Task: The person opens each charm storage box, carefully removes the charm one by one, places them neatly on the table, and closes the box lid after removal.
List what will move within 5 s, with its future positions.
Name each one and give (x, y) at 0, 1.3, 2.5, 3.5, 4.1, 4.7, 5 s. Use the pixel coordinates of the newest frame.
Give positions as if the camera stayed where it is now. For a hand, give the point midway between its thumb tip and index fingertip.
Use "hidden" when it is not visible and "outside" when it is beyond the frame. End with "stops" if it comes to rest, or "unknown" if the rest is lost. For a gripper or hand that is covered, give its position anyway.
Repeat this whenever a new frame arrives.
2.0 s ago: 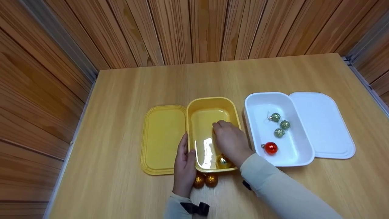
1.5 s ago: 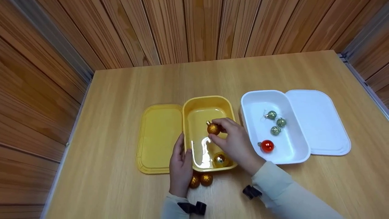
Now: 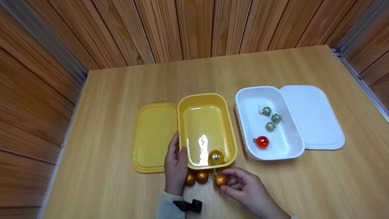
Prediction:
shiny gold ball ornament: (216, 158) (216, 158) (211, 153) (237, 174) (232, 177) stops
right hand: (224, 181) (225, 176) (210, 154) (242, 174) (237, 178) (235, 175) (238, 176)

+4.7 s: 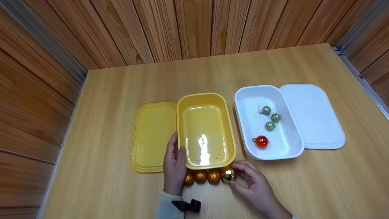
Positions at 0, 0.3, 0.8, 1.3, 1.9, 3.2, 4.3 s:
small green glitter ornament: (270, 126) (270, 126) (270, 126) (270, 126) (270, 126) (270, 124) (276, 119)
left hand: (182, 140) (182, 140) (176, 138) (194, 144) (254, 135) (276, 122) (284, 120)
right hand: (234, 175) (237, 175) (266, 172) (306, 146) (302, 142) (301, 143) (297, 143)

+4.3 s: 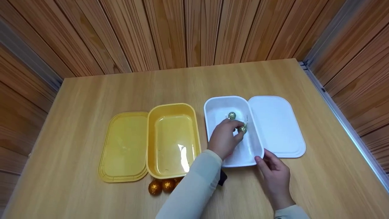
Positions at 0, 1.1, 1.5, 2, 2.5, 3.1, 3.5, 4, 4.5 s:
small green glitter ornament: (241, 129) (233, 185) (227, 180) (227, 177) (224, 176) hidden hidden hidden hidden
shiny red ball ornament: (228, 150) (228, 150) (228, 150) (228, 150) (228, 150) (228, 150) (232, 149) (238, 147) (244, 146)
left hand: (247, 130) (237, 184) (231, 179) (228, 177) (229, 177) (233, 154) (241, 145) (238, 151) (250, 146)

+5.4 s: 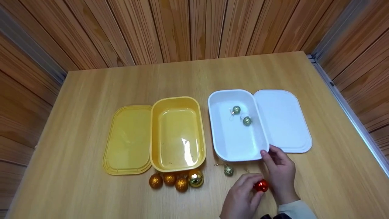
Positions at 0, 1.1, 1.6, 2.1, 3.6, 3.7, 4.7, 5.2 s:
shiny red ball ornament: (261, 186) (261, 171) (261, 169) (266, 168) stops
small green glitter ornament: (236, 110) (236, 110) (236, 110) (236, 110) hidden hidden (244, 118) (247, 127)
left hand: (267, 185) (267, 171) (265, 167) (265, 170) (255, 111) (253, 110) (250, 119) (253, 128)

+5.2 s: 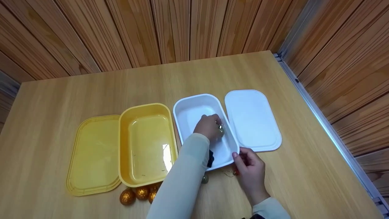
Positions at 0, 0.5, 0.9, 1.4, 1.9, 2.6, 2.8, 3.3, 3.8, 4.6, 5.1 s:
small green glitter ornament: (220, 130) (221, 137) (221, 141) (221, 142) (223, 142) (226, 138) (229, 136) (244, 148) (236, 176) (229, 174) (227, 174)
left hand: (225, 130) (227, 138) (224, 141) (223, 140) (229, 142) (232, 138) (236, 136) (249, 148) (240, 175) (234, 175) (235, 176)
right hand: (236, 151) (236, 151) (236, 151) (237, 151) (240, 157) (241, 155) (243, 152) stops

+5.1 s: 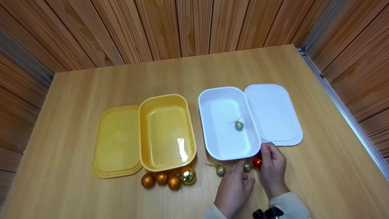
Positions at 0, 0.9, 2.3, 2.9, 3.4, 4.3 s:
small green glitter ornament: (239, 125) (239, 125) (242, 128) (242, 130) (254, 128) (243, 167)
left hand: (252, 169) (250, 135) (247, 125) (249, 130) (258, 128) (247, 168)

